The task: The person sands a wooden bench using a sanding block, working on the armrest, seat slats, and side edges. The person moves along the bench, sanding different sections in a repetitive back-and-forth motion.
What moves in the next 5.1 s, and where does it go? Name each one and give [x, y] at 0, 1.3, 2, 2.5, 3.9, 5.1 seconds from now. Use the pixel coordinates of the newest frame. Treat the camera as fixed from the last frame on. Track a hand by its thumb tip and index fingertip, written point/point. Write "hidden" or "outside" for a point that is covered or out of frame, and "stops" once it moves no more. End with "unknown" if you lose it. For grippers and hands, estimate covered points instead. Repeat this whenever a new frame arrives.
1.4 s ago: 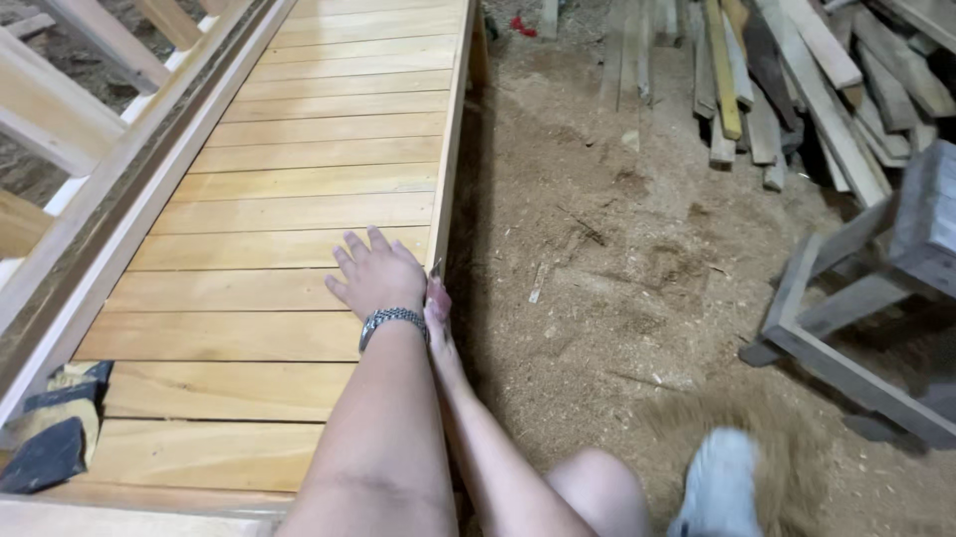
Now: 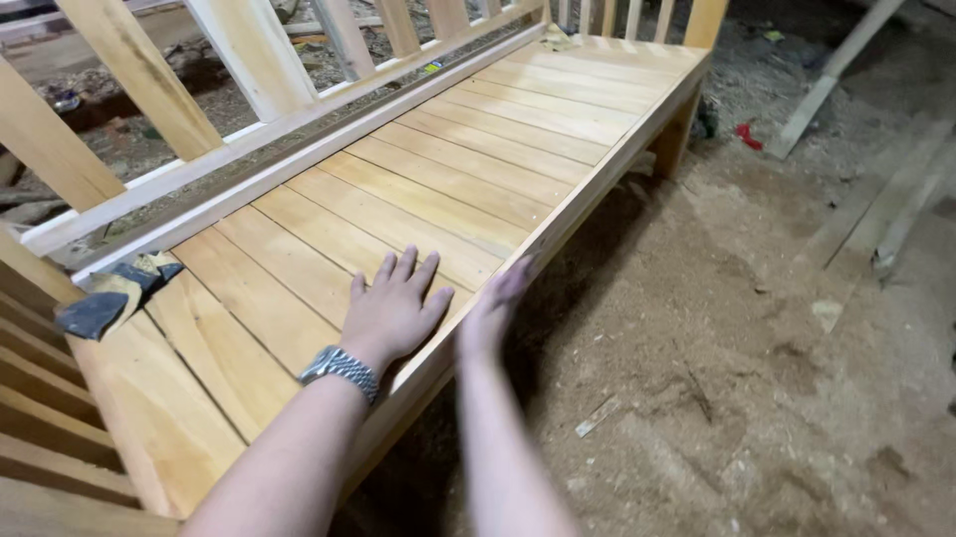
maroon sandpaper piece: [511, 282] [466, 309] [480, 317] [519, 305] [501, 302] [495, 310]
left hand: [448, 293]/[430, 254] [424, 298]/[414, 259] [444, 327]/[427, 263] [448, 320]/[424, 260] [451, 335]/[438, 266] [487, 289]/[450, 237]
right hand: [502, 268]/[532, 250] [438, 318]/[477, 288] [466, 309]/[494, 289] [520, 306]/[526, 274] [495, 295]/[513, 270] [492, 299]/[508, 283]

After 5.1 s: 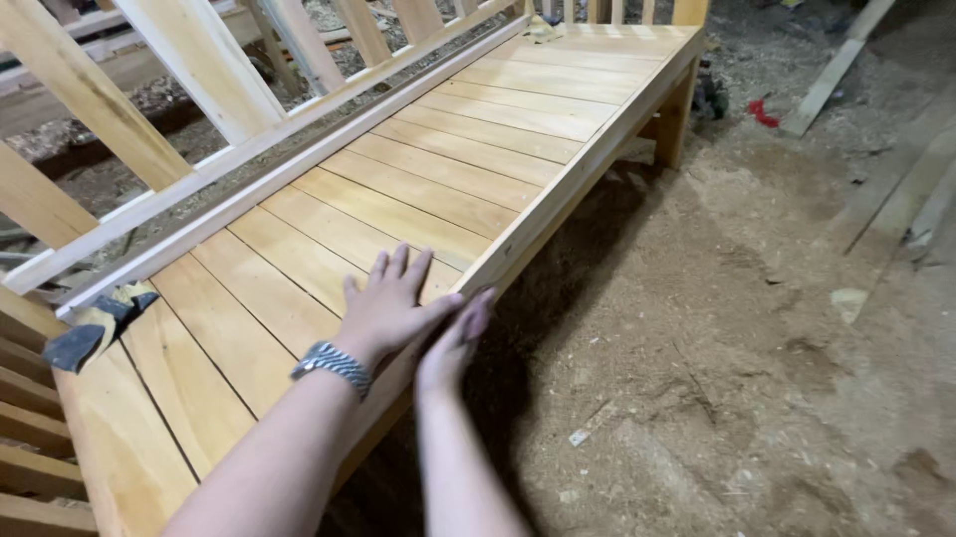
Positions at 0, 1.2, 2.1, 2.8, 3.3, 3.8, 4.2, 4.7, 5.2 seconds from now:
maroon sandpaper piece: [476, 319] hidden [509, 315] [530, 297] [513, 325] [525, 288] [523, 288] [515, 295] [528, 289]
left hand: [460, 301]/[425, 248] [484, 306]/[429, 250] [485, 295]/[432, 243] [498, 293]/[467, 234] [497, 301]/[469, 239] [481, 302]/[453, 237] [498, 282]/[468, 216] stops
right hand: [471, 309]/[492, 290] [524, 287]/[486, 282] [500, 304]/[479, 298] [525, 282]/[522, 270] [506, 307]/[497, 298] [517, 276]/[512, 266] [524, 277]/[523, 271] [519, 279]/[519, 271] [529, 276]/[532, 272]

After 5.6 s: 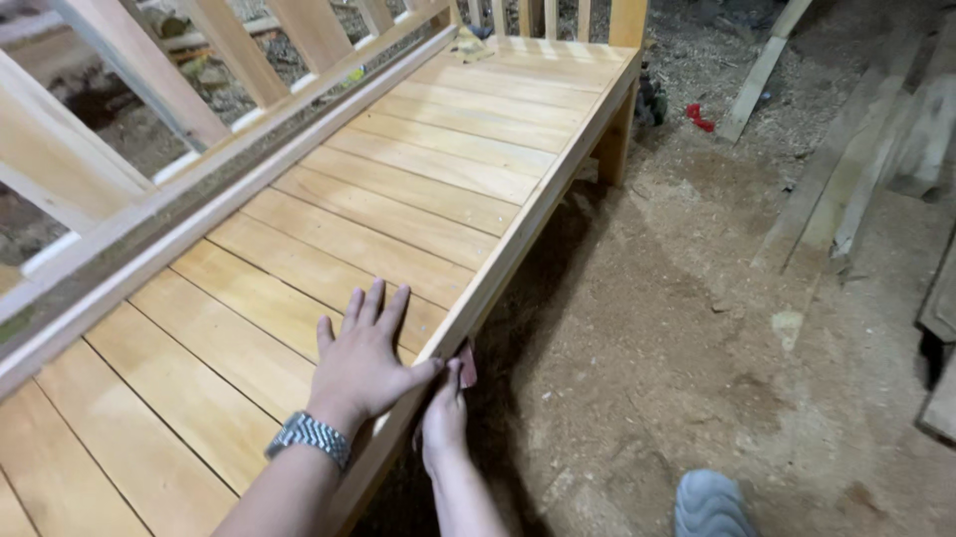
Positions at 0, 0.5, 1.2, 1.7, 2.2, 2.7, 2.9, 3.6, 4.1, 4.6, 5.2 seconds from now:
maroon sandpaper piece: [466, 365] [466, 366] [464, 355] [427, 388] [408, 392] [426, 365] [440, 329] [504, 338] [406, 384] [469, 316] [496, 276]
left hand: [440, 369]/[402, 281] [439, 367]/[401, 283] [438, 369]/[400, 282] [430, 337]/[397, 284] [413, 324]/[402, 292] [410, 321]/[404, 293] [410, 319]/[406, 294] [410, 315]/[406, 293] [407, 312]/[403, 291] [403, 317]/[402, 295] [412, 327]/[395, 292]
right hand: [463, 354]/[464, 332] [467, 348]/[468, 328] [469, 348]/[474, 335] [407, 387]/[441, 345] [383, 393]/[425, 339] [416, 350]/[451, 305] [429, 320]/[444, 286] [420, 324]/[444, 292] [392, 364]/[430, 316] [457, 303]/[489, 287] [487, 262]/[509, 255]

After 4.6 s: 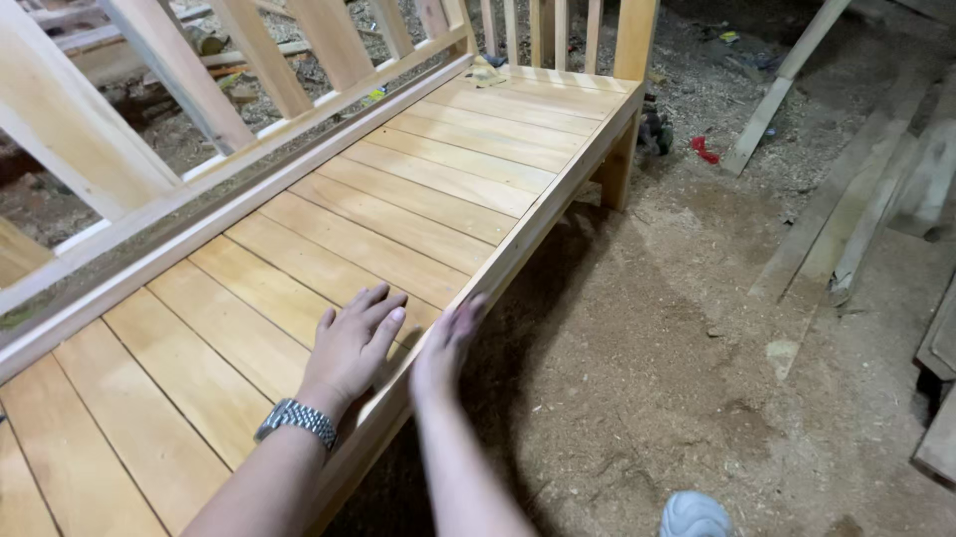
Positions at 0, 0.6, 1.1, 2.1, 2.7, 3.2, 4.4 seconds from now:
maroon sandpaper piece: [465, 322] [493, 287] [517, 258] [525, 231] [528, 227] [535, 208] [504, 254]
left hand: [400, 317]/[401, 299] [408, 328]/[395, 295] [409, 334]/[389, 296] [432, 358]/[409, 283] [448, 324]/[433, 249] [456, 300]/[448, 243] [465, 282]/[447, 245]
right hand: [453, 308]/[485, 296] [485, 272]/[507, 268] [508, 240]/[530, 231] [513, 214]/[540, 201] [519, 213]/[540, 204] [523, 187]/[543, 170] [491, 242]/[524, 228]

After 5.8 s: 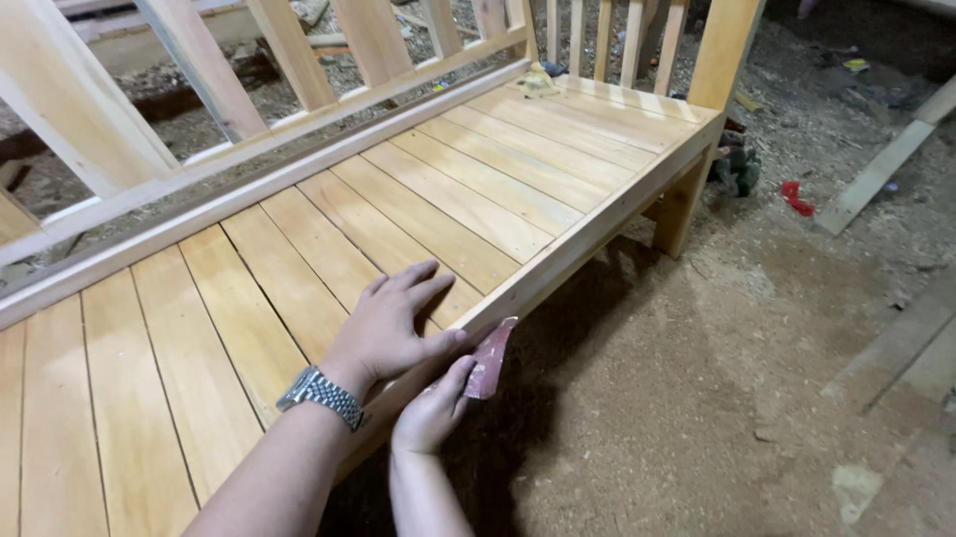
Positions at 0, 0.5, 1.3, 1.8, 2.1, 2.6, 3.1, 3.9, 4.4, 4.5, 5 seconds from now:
maroon sandpaper piece: [488, 361] [514, 313] [464, 374] [488, 367] [491, 367] [475, 363] [419, 405] [457, 374] [465, 369] [480, 356] [493, 352]
left hand: [459, 338]/[445, 276] [443, 302]/[443, 275] [449, 309]/[450, 274] [448, 301]/[449, 273] [445, 298]/[447, 271] [462, 332]/[449, 272] [457, 329]/[444, 273] [457, 329]/[444, 275] [469, 324]/[450, 262] stops
right hand: [474, 355]/[483, 328] [504, 295]/[537, 278] [450, 356]/[483, 338] [500, 347]/[498, 339] [500, 350]/[482, 336] [478, 343]/[490, 333] [414, 399]/[416, 388] [466, 350]/[484, 336] [450, 351]/[485, 327] [480, 338]/[508, 312] [495, 337]/[511, 309]

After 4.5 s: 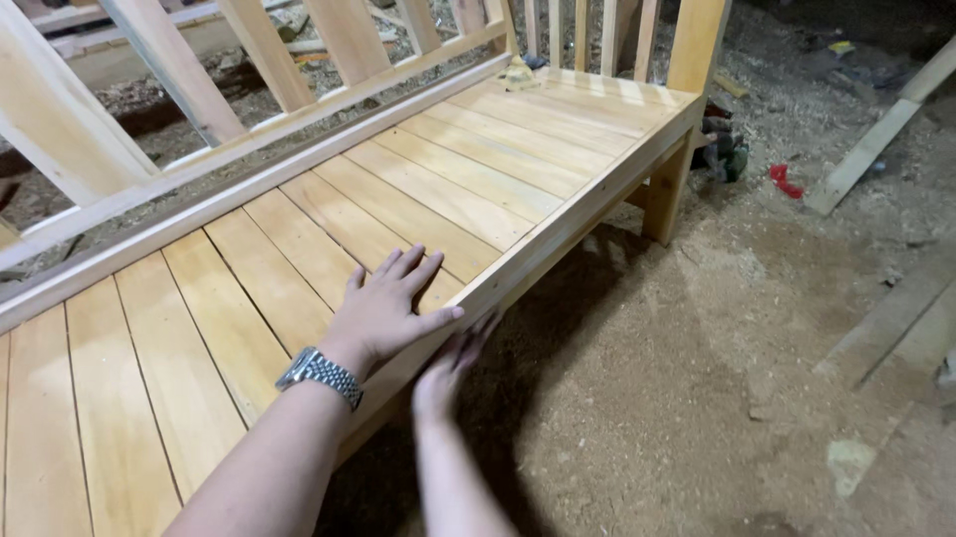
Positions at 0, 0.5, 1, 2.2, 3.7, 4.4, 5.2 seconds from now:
maroon sandpaper piece: [469, 349] [482, 344] [483, 333] [513, 318] [577, 241] [593, 235] [551, 288]
left hand: [460, 316]/[436, 252] [458, 320]/[435, 255] [454, 318]/[432, 253] [492, 298]/[475, 246] [478, 303]/[453, 252] [485, 309]/[460, 243] [521, 275]/[498, 211]
right hand: [468, 331]/[496, 305] [482, 329]/[499, 301] [478, 324]/[503, 301] [518, 299]/[525, 289] [570, 216]/[591, 222] [586, 218]/[579, 217] [572, 261]/[573, 254]

